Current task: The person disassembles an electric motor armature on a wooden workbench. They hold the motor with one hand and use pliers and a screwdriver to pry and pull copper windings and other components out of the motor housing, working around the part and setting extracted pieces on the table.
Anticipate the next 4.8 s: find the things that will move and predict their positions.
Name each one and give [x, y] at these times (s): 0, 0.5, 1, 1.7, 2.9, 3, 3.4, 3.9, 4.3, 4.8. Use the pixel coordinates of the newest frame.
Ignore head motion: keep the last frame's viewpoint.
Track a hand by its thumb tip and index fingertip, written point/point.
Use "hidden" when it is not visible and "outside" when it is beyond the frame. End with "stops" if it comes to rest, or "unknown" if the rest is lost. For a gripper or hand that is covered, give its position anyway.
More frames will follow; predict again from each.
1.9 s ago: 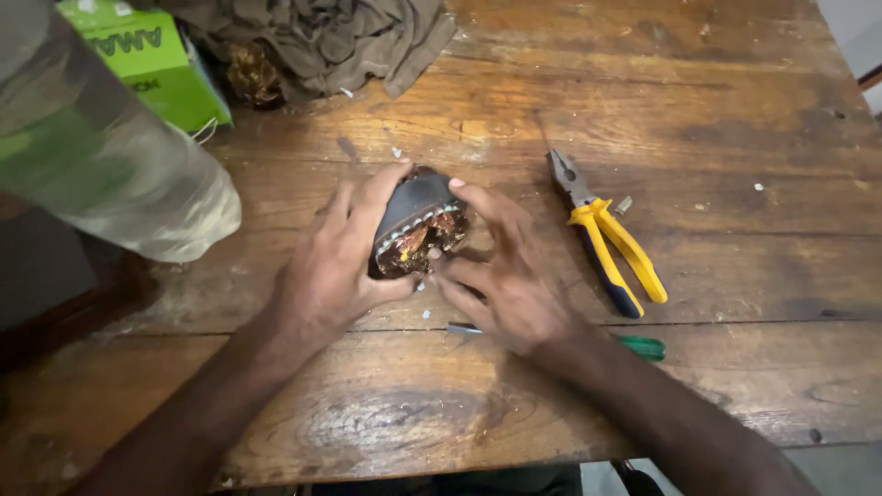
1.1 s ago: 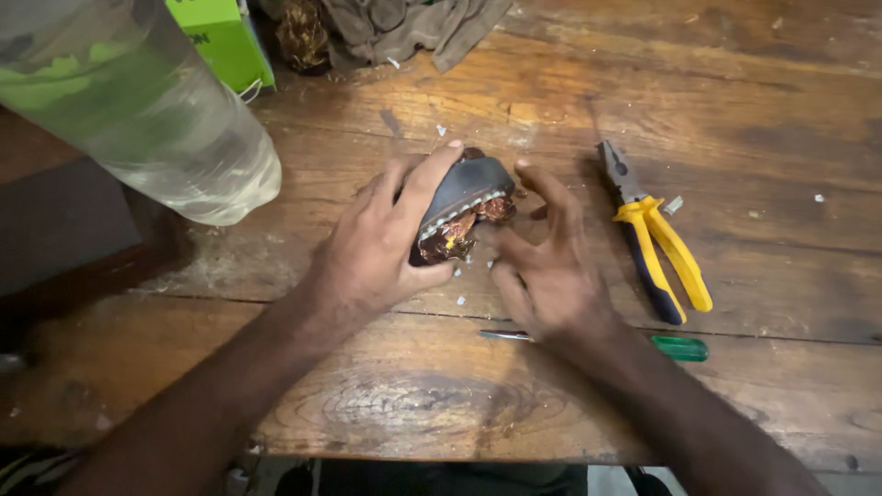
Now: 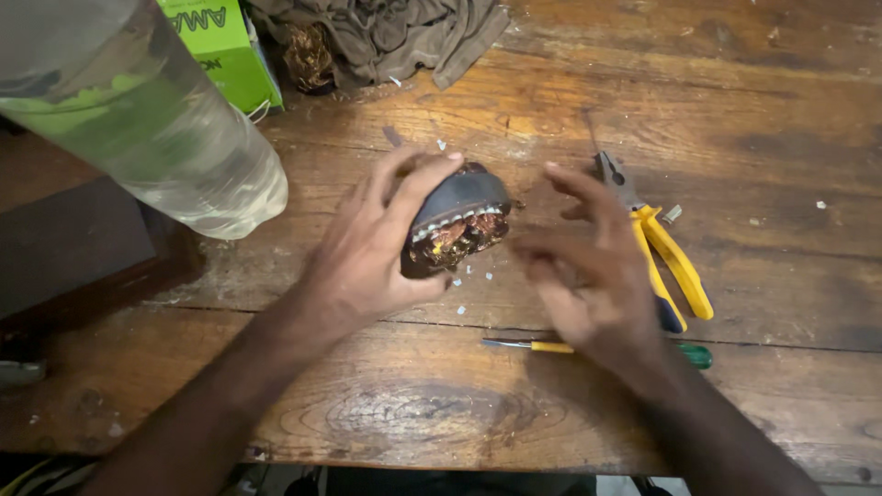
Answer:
yellow and blue pliers: [648, 227] [648, 227] [648, 227] [648, 227] [665, 224] [677, 262] [524, 352] [517, 308] [539, 306] [526, 309]
left hand: [452, 280]/[454, 151] [467, 253]/[462, 227] [452, 259]/[457, 228] [446, 254]/[448, 230] [462, 276]/[482, 189] [461, 274]/[481, 186] [460, 272]/[469, 163] [460, 267]/[472, 158] [467, 267]/[490, 166] [464, 286]/[488, 175]
right hand: [535, 265]/[519, 244] [522, 262]/[515, 185] [512, 274]/[497, 203] [510, 286]/[503, 213] [696, 271]/[692, 274] [714, 328]/[671, 317] [559, 416]/[512, 393] [565, 351]/[505, 340] [569, 329]/[536, 337] [557, 350]/[514, 339]

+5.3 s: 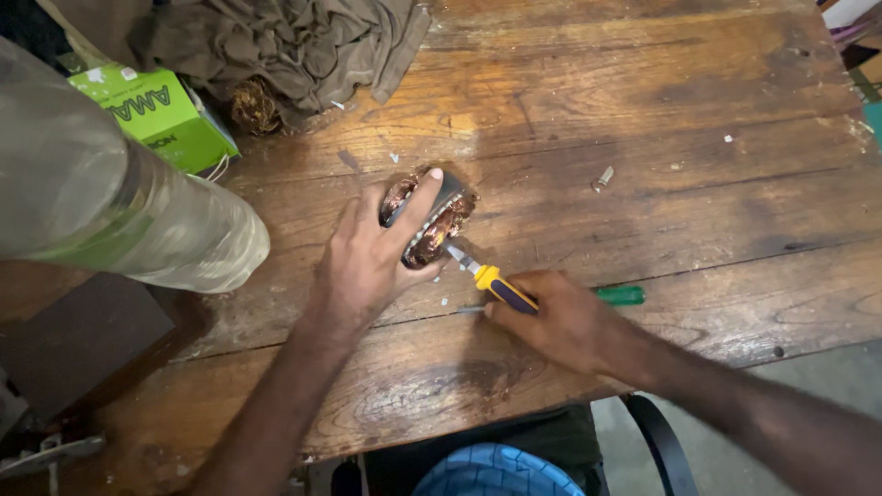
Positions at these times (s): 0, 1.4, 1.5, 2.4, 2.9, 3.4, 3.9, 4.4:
yellow and blue pliers: [496, 284] [503, 288] [502, 287] [493, 293] [488, 293] [489, 288] [484, 287] [487, 269]
left hand: [442, 267]/[440, 179] [439, 274]/[433, 188] [440, 268]/[437, 186] [436, 277]/[436, 190] [434, 276]/[423, 190] [430, 273]/[428, 187] [431, 275]/[427, 184] [431, 260]/[422, 171]
right hand: [489, 314]/[504, 319] [507, 287]/[485, 313] [503, 284]/[486, 309] [499, 319]/[510, 295] [488, 296]/[467, 310] [486, 295]/[472, 316] [478, 303]/[457, 321] [489, 290]/[505, 280]

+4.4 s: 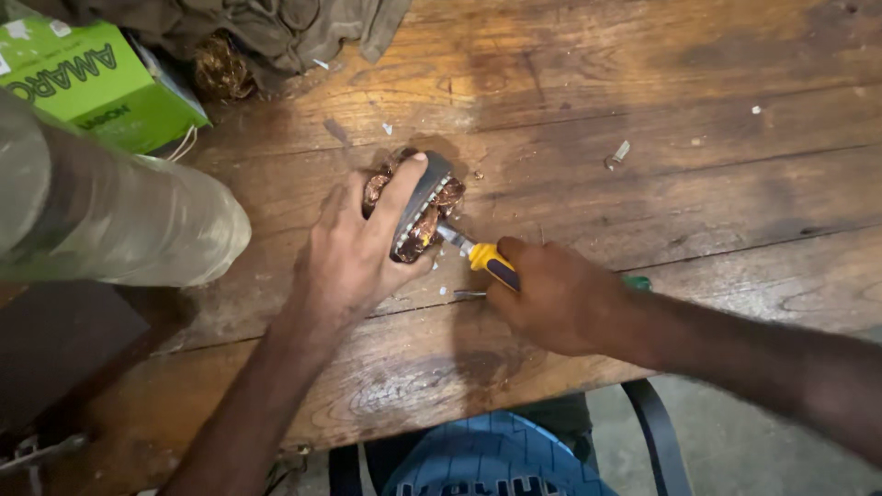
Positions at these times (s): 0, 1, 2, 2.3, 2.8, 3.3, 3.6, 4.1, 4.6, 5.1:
motor stator with copper windings: [413, 204] [419, 215] [418, 209] [417, 209] [423, 225] [430, 207] [433, 200] [427, 200] [427, 197] [436, 192]
yellow and blue pliers: [491, 263] [491, 285] [469, 269] [463, 267] [590, 298] [651, 240] [645, 245] [639, 244] stops
green-handled screwdriver: [560, 288] [560, 288] [560, 288] [560, 288] [551, 270] [557, 274] stops
left hand: [430, 253]/[422, 158] [423, 268]/[419, 172] [430, 267]/[431, 168] [425, 267]/[418, 159] [432, 275]/[425, 174] [429, 235]/[401, 147] [419, 221]/[406, 155] [402, 228]/[402, 158] [451, 246]/[423, 201] [446, 233]/[434, 199]
right hand: [493, 287]/[509, 272] [519, 310]/[479, 291] [468, 313]/[472, 314] [481, 316]/[478, 265] [590, 354]/[588, 306] [639, 279]/[661, 248] [638, 274]/[649, 246] [630, 270]/[645, 243] stops

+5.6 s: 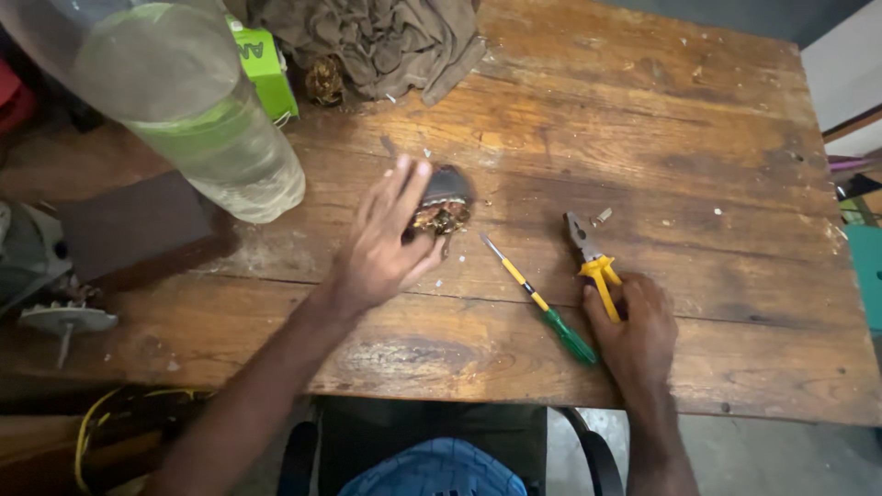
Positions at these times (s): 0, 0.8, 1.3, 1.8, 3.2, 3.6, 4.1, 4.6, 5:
motor stator with copper windings: [440, 201] [440, 180] [443, 177] [443, 173] [423, 176] [431, 176] [420, 175] [432, 179] [417, 176]
yellow and blue pliers: [601, 276] [489, 294] [498, 277] [500, 246] [465, 271] [489, 261] [477, 255] [459, 250] [453, 270]
left hand: [442, 246]/[424, 233] [455, 175]/[454, 145] [474, 186]/[465, 150] [470, 183]/[464, 150] [430, 158]/[434, 136] [444, 173]/[445, 143] [427, 159]/[431, 132] [446, 181]/[449, 148] [414, 152]/[419, 129]
right hand: [590, 292]/[614, 300] [510, 338]/[478, 301] [505, 315]/[488, 288] [496, 270]/[496, 270] [481, 299]/[454, 269] [490, 289]/[481, 281] [502, 292]/[469, 266] [471, 269]/[447, 258] [471, 313]/[441, 276]

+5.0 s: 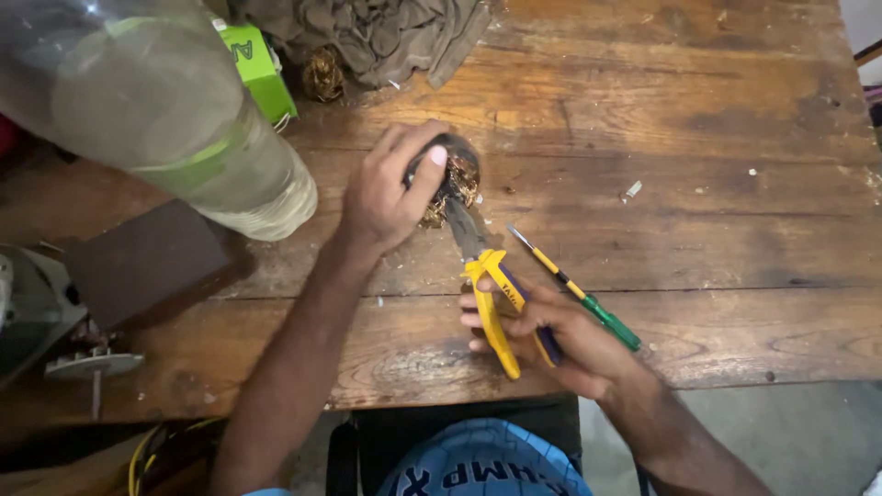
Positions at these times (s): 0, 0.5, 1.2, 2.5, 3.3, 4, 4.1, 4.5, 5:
motor stator with copper windings: [442, 179] [452, 182] [469, 179] [472, 183] [468, 182] [461, 180] [461, 181] [461, 178] [468, 177]
yellow and blue pliers: [489, 276] [500, 268] [500, 267] [505, 256] [501, 268] [504, 272] [504, 268] [507, 261] [504, 260]
left hand: [437, 154]/[439, 125] [457, 168]/[457, 135] [478, 178]/[479, 144] [487, 181]/[485, 143] [479, 183]/[481, 149] [469, 171]/[466, 139] [470, 175]/[470, 143] [474, 178]/[472, 142] [486, 185]/[486, 147]
right hand: [515, 321]/[475, 281] [540, 305]/[492, 266] [513, 295]/[487, 282] [528, 297]/[519, 244] [535, 313]/[489, 281] [525, 303]/[499, 282] [526, 302]/[498, 280] [538, 296]/[501, 274] [518, 291]/[493, 274]

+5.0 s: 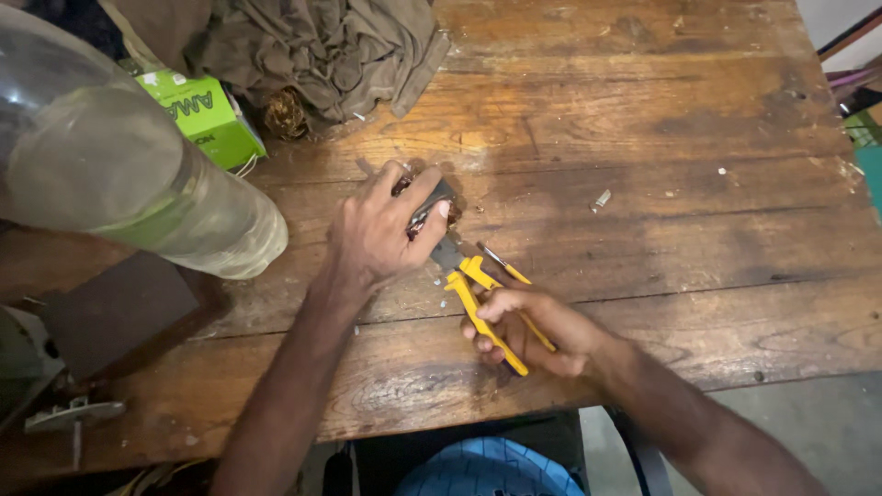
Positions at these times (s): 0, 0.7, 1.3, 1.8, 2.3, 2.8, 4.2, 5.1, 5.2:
motor stator with copper windings: [425, 204] [415, 206] [427, 196] [427, 205] [412, 220] [404, 217] [421, 200] [387, 221] [389, 222]
yellow and blue pliers: [470, 281] [472, 286] [477, 268] [474, 270] [462, 285] [458, 300] [457, 259] [576, 283] [600, 272]
left hand: [443, 210]/[440, 174] [441, 213]/[426, 169] [449, 189]/[427, 174] [454, 193]/[431, 178] [423, 216]/[420, 179] [403, 202]/[406, 170] [436, 195]/[428, 166] [363, 195]/[365, 165] [373, 208]/[370, 174]
right hand: [484, 312]/[462, 295] [463, 323]/[466, 317] [484, 300]/[495, 257] [491, 297]/[491, 248] [484, 299]/[453, 303] [479, 319]/[443, 321] [465, 295]/[481, 290] [564, 311]/[563, 291] [587, 294]/[599, 286]

